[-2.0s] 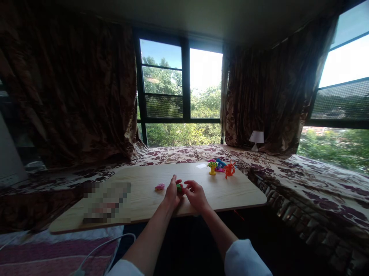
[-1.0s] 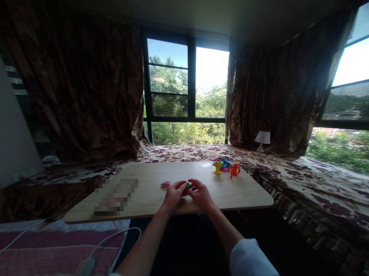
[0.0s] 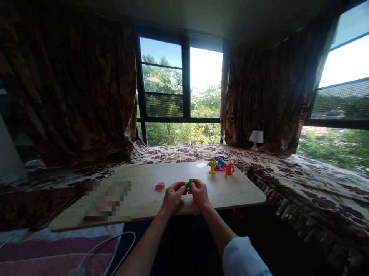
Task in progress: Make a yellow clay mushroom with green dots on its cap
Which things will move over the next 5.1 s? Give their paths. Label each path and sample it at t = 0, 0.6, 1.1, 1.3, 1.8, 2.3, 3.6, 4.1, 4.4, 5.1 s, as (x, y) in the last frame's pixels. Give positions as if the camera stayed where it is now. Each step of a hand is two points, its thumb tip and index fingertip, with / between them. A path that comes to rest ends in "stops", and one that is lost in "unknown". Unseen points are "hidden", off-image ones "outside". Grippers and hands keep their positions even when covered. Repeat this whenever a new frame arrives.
left hand: (186, 186)/(186, 183) (183, 186)/(182, 181) (184, 186)/(185, 181) (184, 186)/(185, 182) (186, 187)/(189, 184) (184, 185)/(186, 182) (186, 189)/(188, 191) (185, 188)/(188, 185) (186, 189)/(188, 187) (184, 190)/(184, 190)
right hand: (192, 182)/(189, 181) (185, 187)/(185, 183) (189, 183)/(186, 184) (187, 186)/(186, 180) (188, 187)/(186, 188) (186, 186)/(185, 183) (188, 185)/(185, 185) (187, 187)/(185, 185) (187, 185)/(185, 188) (185, 191)/(185, 192)

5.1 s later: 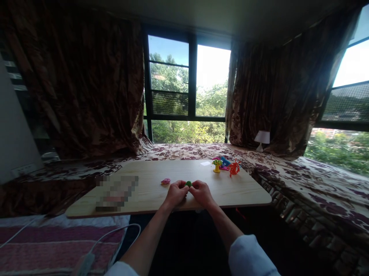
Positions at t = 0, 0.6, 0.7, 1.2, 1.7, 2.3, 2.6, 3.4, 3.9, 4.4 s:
left hand: (189, 186)/(189, 187) (188, 184)/(189, 183) (188, 185)/(189, 185) (189, 186)/(190, 184) (189, 186)/(190, 183) (189, 184)/(189, 183) (187, 183)/(191, 184) (189, 186)/(191, 183) (188, 185)/(188, 180) (186, 184)/(187, 180)

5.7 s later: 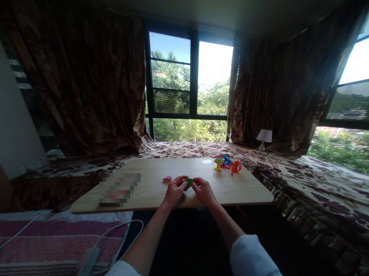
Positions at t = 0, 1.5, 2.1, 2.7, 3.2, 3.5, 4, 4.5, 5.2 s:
left hand: (188, 181)/(189, 178) (189, 181)/(189, 180) (193, 184)/(196, 181) (192, 179)/(195, 182) (192, 178)/(193, 178) (187, 175)/(187, 176) (181, 171)/(185, 177) (187, 173)/(193, 174) (191, 178)/(193, 178)
right hand: (192, 182)/(191, 182) (193, 182)/(191, 179) (194, 181)/(193, 178) (193, 182)/(192, 182) (193, 182)/(191, 182) (195, 182)/(192, 179) (195, 183)/(192, 176) (190, 190)/(187, 182) (194, 182)/(192, 178)

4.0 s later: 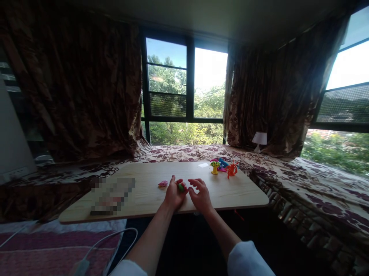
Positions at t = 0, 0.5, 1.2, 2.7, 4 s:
green clay lump: (181, 188) (184, 190) (187, 184) (191, 184) hidden
left hand: (176, 176)/(181, 182) (182, 177)/(189, 178) (187, 183)/(189, 182) (189, 185)/(190, 185) (190, 185)/(193, 184)
right hand: (191, 188)/(188, 181) (186, 195)/(182, 187) (190, 186)/(188, 183) (191, 186)/(190, 185) (190, 188)/(190, 192)

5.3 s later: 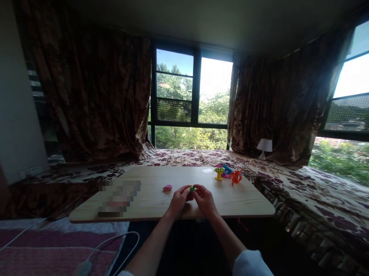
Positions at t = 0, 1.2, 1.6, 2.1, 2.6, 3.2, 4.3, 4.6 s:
left hand: (190, 188)/(193, 186) (193, 188)/(195, 188) (195, 191)/(197, 194) (191, 188)/(194, 187) (193, 189)/(196, 190) (193, 190)/(196, 189) (191, 188)/(194, 187) (192, 188)/(193, 184)
right hand: (195, 192)/(193, 187) (195, 192)/(194, 190) (196, 193)/(195, 195) (194, 193)/(193, 188) (195, 193)/(194, 192) (195, 192)/(194, 190) stops

